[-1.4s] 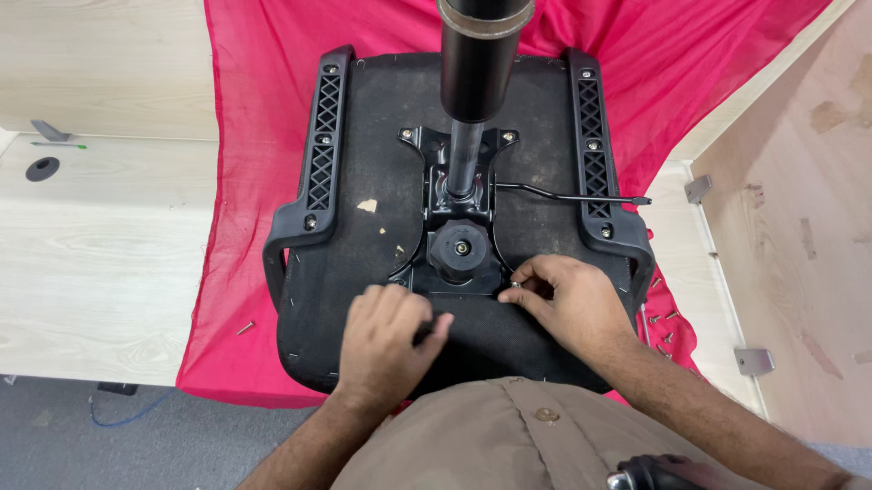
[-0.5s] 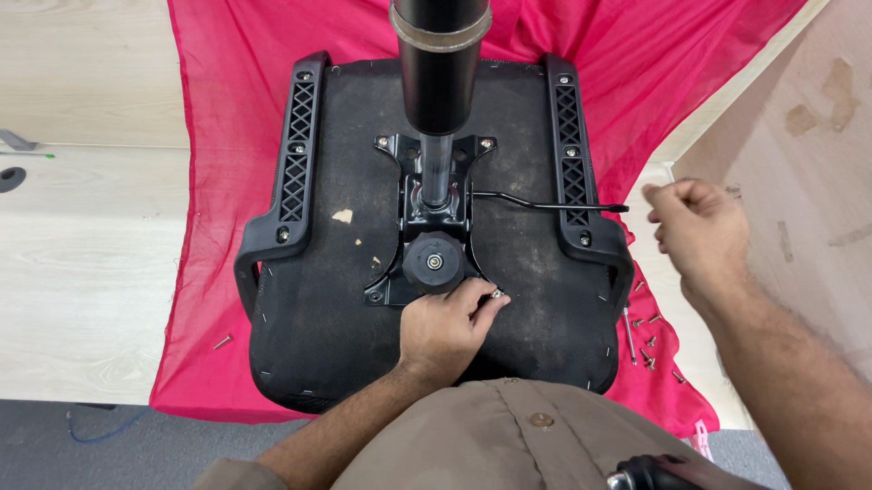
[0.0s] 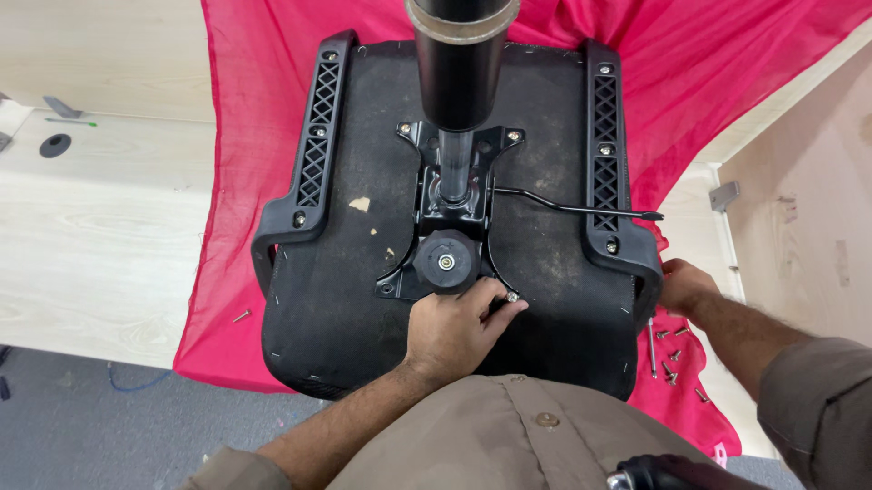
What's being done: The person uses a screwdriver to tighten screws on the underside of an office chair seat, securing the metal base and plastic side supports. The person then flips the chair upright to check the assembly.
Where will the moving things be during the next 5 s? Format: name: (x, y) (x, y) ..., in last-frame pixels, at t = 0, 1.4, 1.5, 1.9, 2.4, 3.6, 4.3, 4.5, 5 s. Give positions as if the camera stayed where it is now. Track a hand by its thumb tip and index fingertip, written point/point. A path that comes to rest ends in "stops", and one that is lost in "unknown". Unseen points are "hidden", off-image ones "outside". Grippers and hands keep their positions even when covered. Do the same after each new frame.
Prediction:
black-handled screwdriver: hidden (601, 235) (592, 236) (576, 251) (576, 254) (665, 372) (702, 293) (686, 262) (653, 255)
left hand: (521, 309)/(497, 308) (514, 307)/(506, 299) (513, 306)/(503, 299) (513, 306)/(505, 298) (516, 306)/(505, 300) (283, 315)/(283, 331) (486, 346)/(463, 342) (507, 328)/(484, 321) (514, 326)/(488, 312)
right hand: (643, 287)/(660, 273) (611, 252)/(637, 190) (600, 253)/(625, 189) (584, 271)/(606, 207) (582, 280)/(606, 213) (610, 358)/(633, 370) (696, 277)/(688, 268) (682, 259)/(683, 239) (650, 252)/(658, 211)

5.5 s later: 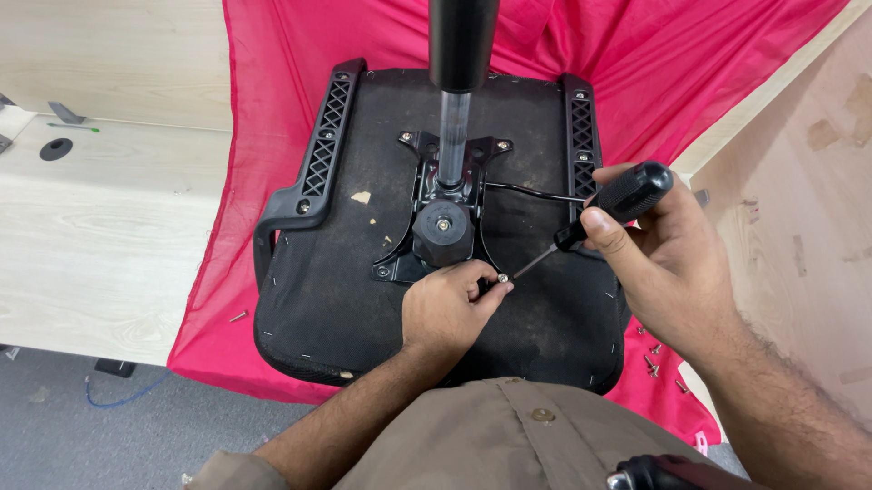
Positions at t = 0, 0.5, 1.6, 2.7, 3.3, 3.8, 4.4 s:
black-handled screwdriver: (597, 218) (579, 215) (523, 212) (529, 214) stops
left hand: (507, 289)/(491, 288) (506, 287)/(492, 288) (575, 220)/(583, 167) (569, 180)/(572, 169) (561, 187)/(571, 170) (557, 188)/(570, 171) (550, 188)/(572, 168)
right hand: (591, 217)/(601, 180) (571, 219)/(581, 180) (524, 235)/(522, 184) (520, 240)/(514, 195) (517, 248)/(508, 209) (518, 244)/(512, 194) (520, 229)/(508, 187)

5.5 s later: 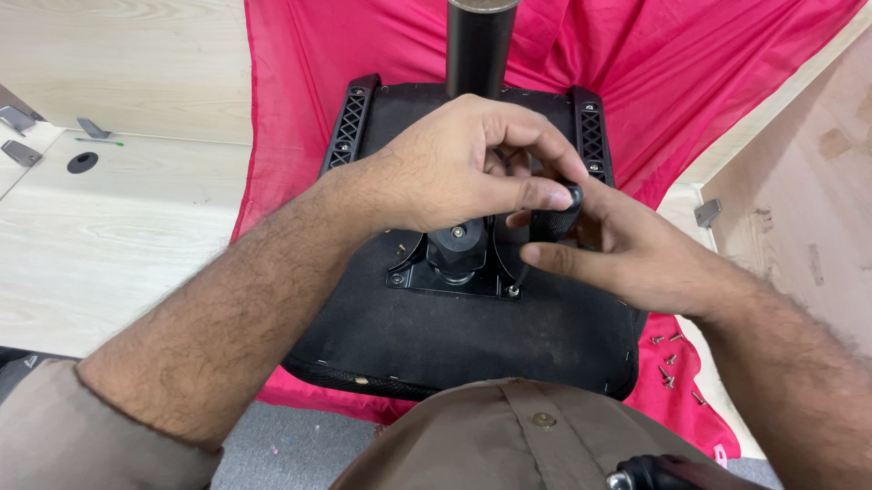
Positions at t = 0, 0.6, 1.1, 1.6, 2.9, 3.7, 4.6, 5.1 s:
black-handled screwdriver: (545, 230) (543, 229) (544, 227) (546, 227) (544, 231) (540, 221) (535, 238) (522, 233)
left hand: (561, 202)/(574, 183) (577, 200)/(549, 187) (568, 206)/(563, 183) (574, 208)/(558, 182) (571, 203)/(574, 185) (569, 189)/(552, 173) (567, 219)/(563, 193) (561, 216)/(551, 195)
right hand: (521, 256)/(516, 199) (485, 244)/(510, 207) (513, 242)/(553, 201) (514, 244)/(535, 200) (531, 262)/(536, 205) (531, 243)/(566, 204) (517, 270)/(512, 234) (510, 258)/(526, 205)

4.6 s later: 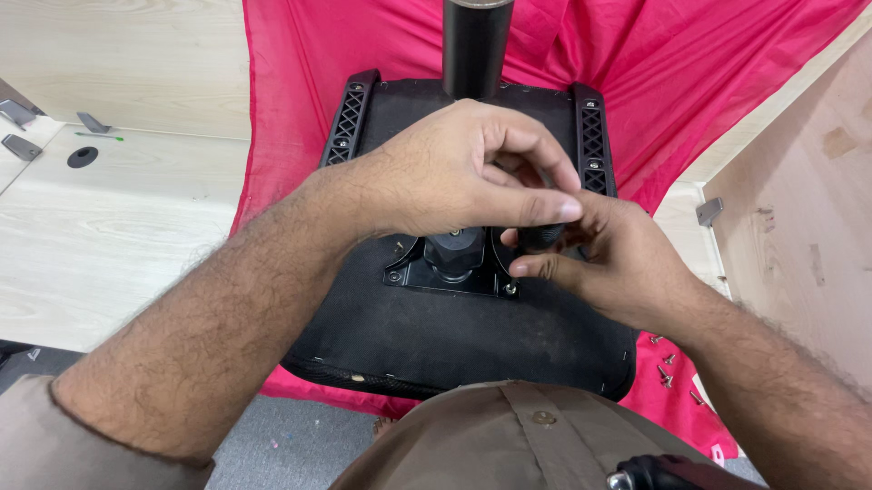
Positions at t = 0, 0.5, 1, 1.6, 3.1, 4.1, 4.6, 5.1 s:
black-handled screwdriver: (537, 235) (524, 230) (536, 227) (534, 220) stops
left hand: (569, 216)/(565, 189) (563, 213)/(553, 191) (562, 200)/(551, 181) (564, 184)/(565, 166) (547, 186)/(531, 136) (549, 186)/(527, 141) (561, 204)/(523, 183) (559, 202)/(522, 185)
right hand: (518, 267)/(514, 231) (511, 255)/(528, 201) (514, 254)/(532, 216) (526, 242)/(537, 207) (540, 230)/(534, 171) (537, 229)/(542, 146) (516, 239)/(543, 175) (525, 235)/(542, 169)

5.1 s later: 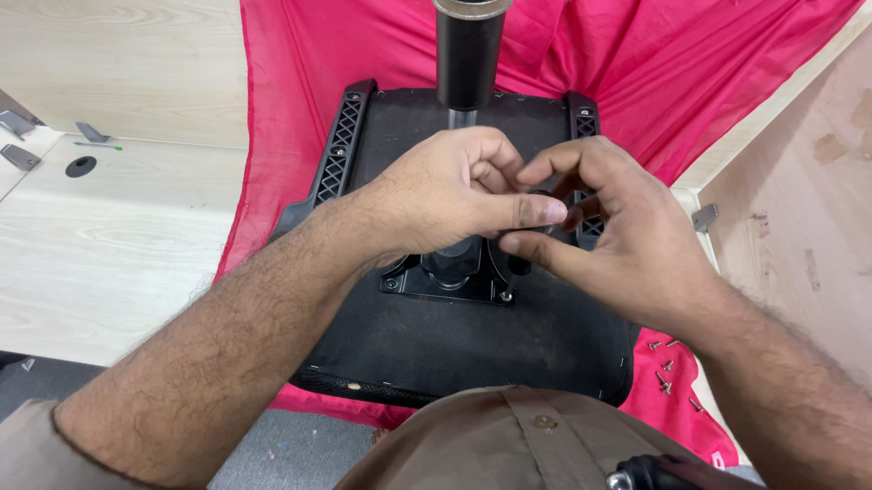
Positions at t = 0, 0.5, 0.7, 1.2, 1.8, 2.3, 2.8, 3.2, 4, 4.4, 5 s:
left hand: (553, 212)/(517, 194) (559, 205)/(534, 193) (549, 203)/(521, 177) (557, 207)/(532, 147) (557, 200)/(526, 176) (559, 204)/(530, 187) (559, 203)/(529, 188) (553, 198)/(528, 153) (558, 209)/(526, 163) (553, 205)/(527, 171) (558, 204)/(526, 173)
right hand: (521, 245)/(537, 179) (521, 234)/(545, 179) (548, 233)/(532, 186) (540, 245)/(530, 198) (529, 232)/(554, 195) (526, 240)/(557, 201) (526, 237)/(551, 194) (539, 234)/(536, 183) (508, 233)/(553, 187) (528, 233)/(550, 194) (521, 228)/(561, 190)

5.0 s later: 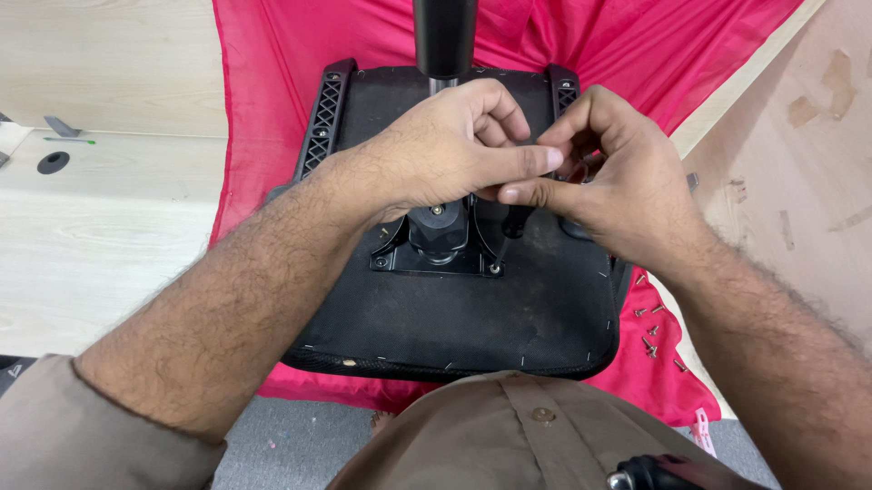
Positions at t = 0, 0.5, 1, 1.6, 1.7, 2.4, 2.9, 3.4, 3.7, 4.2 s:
left hand: (547, 166)/(515, 140) (557, 168)/(525, 143) (533, 178)/(520, 121) (542, 158)/(509, 126) (543, 160)/(502, 131) (545, 180)/(508, 146) (543, 175)/(517, 144) (540, 168)/(505, 158) (534, 172)/(501, 122) (536, 172)/(504, 124)
right hand: (511, 194)/(549, 155) (518, 194)/(541, 155) (522, 208)/(522, 162) (515, 206)/(522, 161) (501, 205)/(538, 164) (489, 204)/(535, 167) (510, 218)/(538, 175) (514, 204)/(528, 168) (523, 202)/(510, 143) (507, 204)/(532, 154)

